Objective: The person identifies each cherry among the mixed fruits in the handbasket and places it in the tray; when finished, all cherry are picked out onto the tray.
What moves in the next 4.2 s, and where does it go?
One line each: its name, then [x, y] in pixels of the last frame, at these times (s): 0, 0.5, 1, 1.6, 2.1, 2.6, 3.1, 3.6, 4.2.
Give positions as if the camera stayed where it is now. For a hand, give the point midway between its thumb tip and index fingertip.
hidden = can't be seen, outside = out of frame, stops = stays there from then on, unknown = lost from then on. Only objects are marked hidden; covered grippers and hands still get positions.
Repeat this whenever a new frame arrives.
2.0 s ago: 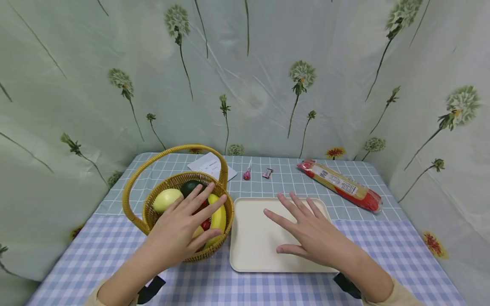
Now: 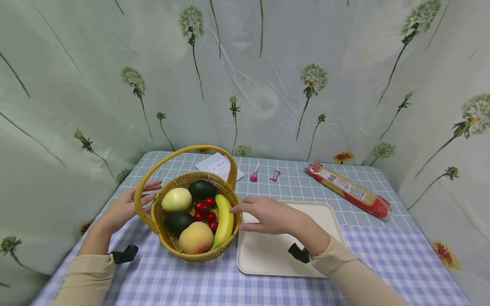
red cherry: [210, 202] [210, 202] [210, 202] [210, 202] [207, 203] [204, 204] [208, 202] [220, 199] [245, 198]
right hand: [233, 223] [227, 219] [215, 216] [198, 210] [195, 212] [201, 216] [202, 213] [214, 205] [242, 203]

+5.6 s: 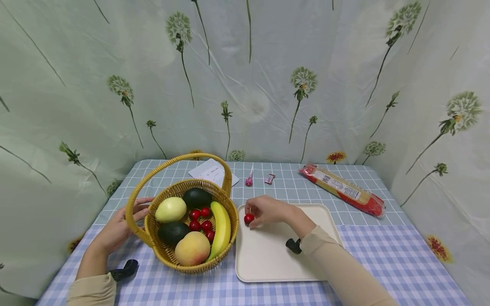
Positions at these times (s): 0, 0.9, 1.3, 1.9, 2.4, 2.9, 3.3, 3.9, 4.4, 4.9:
red cherry: [206, 212] [206, 212] [206, 212] hidden hidden [199, 214] [198, 215] [200, 213] [210, 207] [227, 205]
right hand: [247, 224] [229, 202] [213, 207] [189, 210] [194, 214] [195, 219] [196, 221] [197, 219] [205, 213] [224, 211]

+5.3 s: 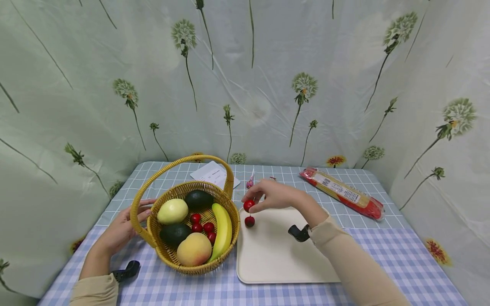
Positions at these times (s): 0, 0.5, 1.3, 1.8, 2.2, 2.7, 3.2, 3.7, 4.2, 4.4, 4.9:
red cherry: [249, 206] [264, 209] [264, 218] stops
right hand: [244, 209] [261, 214] [261, 222] [262, 221] [258, 210] [228, 205] [206, 208] [188, 214] [186, 215] [186, 217] [185, 223]

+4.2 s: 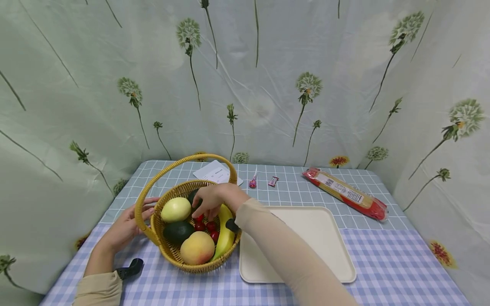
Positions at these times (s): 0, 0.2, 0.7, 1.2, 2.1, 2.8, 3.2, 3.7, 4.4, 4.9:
red cherry: [199, 218] [199, 218] hidden hidden hidden [203, 220] hidden hidden [205, 210] [227, 205]
right hand: [189, 214] [189, 215] [189, 222] [190, 223] [193, 221] [198, 217] [196, 221] [193, 226] [200, 217] [221, 212]

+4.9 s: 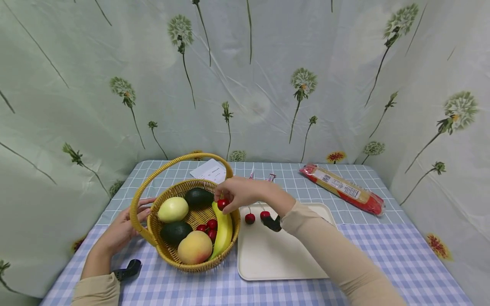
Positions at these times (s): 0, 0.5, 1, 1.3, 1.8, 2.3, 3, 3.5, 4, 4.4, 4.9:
red cherry: [223, 204] [252, 201] [276, 206] [282, 211] [281, 214] stops
right hand: [218, 211] [247, 207] [272, 211] [277, 216] [278, 219] [274, 214] [237, 203] [214, 213] [197, 225] [190, 230] [194, 231]

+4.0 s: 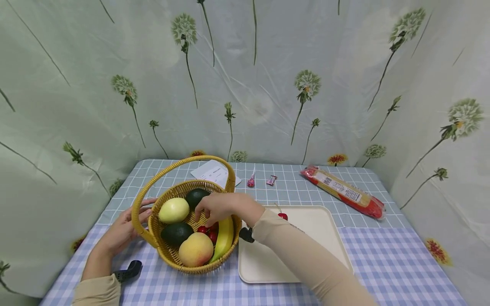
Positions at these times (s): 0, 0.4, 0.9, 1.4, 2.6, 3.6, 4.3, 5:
red cherry: [202, 229] hidden hidden hidden [198, 211] [256, 197] [296, 206] [297, 214]
right hand: [198, 227] [191, 232] [195, 232] [192, 235] [195, 218] [251, 203] [291, 211] [291, 220]

